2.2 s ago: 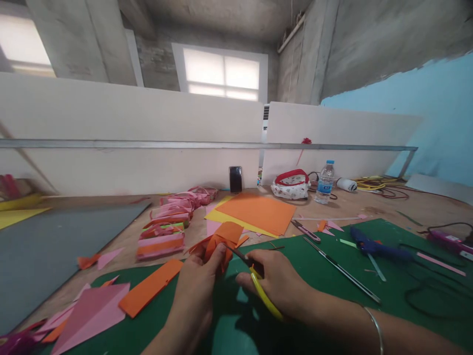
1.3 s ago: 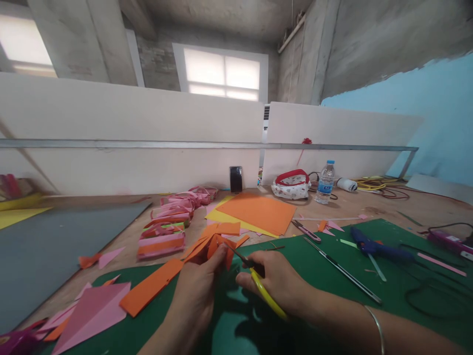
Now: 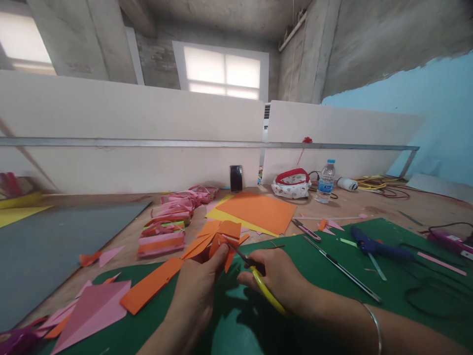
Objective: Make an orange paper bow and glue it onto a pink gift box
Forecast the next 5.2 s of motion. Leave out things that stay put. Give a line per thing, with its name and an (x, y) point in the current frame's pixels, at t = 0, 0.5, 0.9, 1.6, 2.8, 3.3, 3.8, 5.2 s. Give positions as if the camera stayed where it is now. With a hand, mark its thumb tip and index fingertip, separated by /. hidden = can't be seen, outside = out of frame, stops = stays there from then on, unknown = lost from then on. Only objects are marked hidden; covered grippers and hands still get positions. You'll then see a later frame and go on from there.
orange paper bow: (219, 240) (222, 243) (226, 243) (227, 245) (226, 245) (224, 245) (237, 243) (220, 242)
yellow-handled scissors: (253, 269) (254, 269) (254, 266) (254, 266) (254, 267) (271, 241) (276, 238) (270, 263)
left hand: (231, 244)/(226, 236) (235, 246)/(230, 239) (233, 247)/(229, 235) (237, 248)/(234, 239) (239, 248)/(236, 240) (234, 246)/(231, 237) (249, 254)/(246, 242) (225, 240)/(222, 236)
right hand: (240, 280)/(252, 282) (240, 280)/(256, 282) (246, 272)/(250, 270) (249, 269)/(251, 266) (249, 265)/(255, 267) (251, 242)/(252, 241) (257, 239)/(259, 228) (260, 284)/(261, 280)

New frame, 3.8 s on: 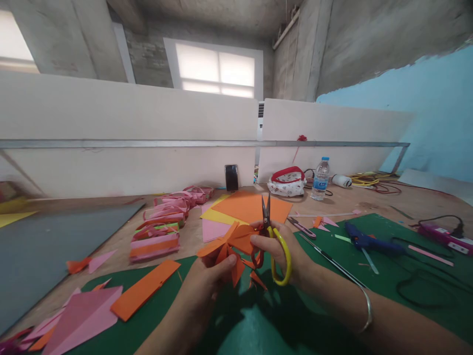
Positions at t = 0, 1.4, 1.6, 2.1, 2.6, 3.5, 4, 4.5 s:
orange paper bow: (231, 244) (214, 244) (216, 244) (217, 247) (218, 248) (217, 245) stops
yellow-handled scissors: (270, 237) (264, 262) (262, 263) (260, 262) (259, 264) (259, 264) (256, 264) (254, 265)
left hand: (243, 254)/(240, 242) (218, 240)/(216, 237) (221, 243)/(219, 237) (222, 244)/(221, 239) (225, 245)/(225, 240) (228, 250)/(224, 240) (230, 250)/(224, 240) (233, 251)/(230, 243)
right hand: (250, 239)/(253, 228) (254, 284)/(256, 279) (250, 283)/(257, 286) (248, 280)/(253, 282) (246, 282)/(251, 286) (246, 283)/(253, 283) (243, 283)/(250, 285) (240, 282)/(246, 282)

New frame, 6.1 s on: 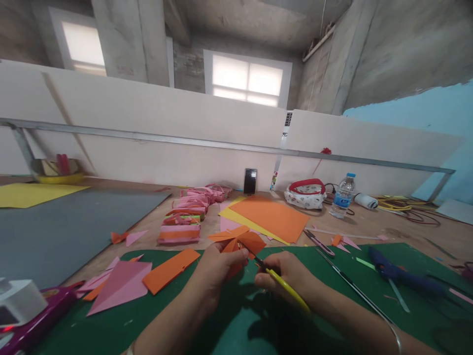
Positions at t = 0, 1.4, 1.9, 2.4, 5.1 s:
orange paper bow: (239, 244) (243, 241) (242, 244) (231, 232) (260, 262)
yellow-handled scissors: (269, 271) (270, 267) (271, 269) (286, 256) (338, 244)
left hand: (252, 251)/(246, 240) (260, 254)/(257, 239) (259, 253)/(256, 240) (247, 238)/(241, 240) (270, 264)/(270, 268)
right hand: (254, 284)/(266, 290) (251, 270)/(263, 286) (251, 274)/(270, 286) (277, 275)/(275, 265) (276, 257)/(264, 245)

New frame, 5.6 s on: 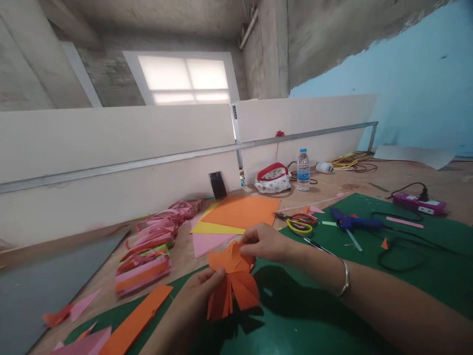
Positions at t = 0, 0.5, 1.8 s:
right hand: (244, 254)/(238, 256) (243, 254)/(239, 257) (289, 225)/(289, 221)

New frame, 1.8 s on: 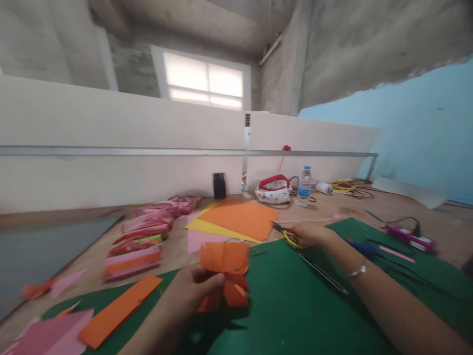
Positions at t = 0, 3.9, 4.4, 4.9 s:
yellow-handled scissors: (289, 235) (259, 278) stops
right hand: (285, 236)/(285, 233) (270, 295)/(241, 280) (274, 293)/(244, 289) (271, 292)/(242, 280)

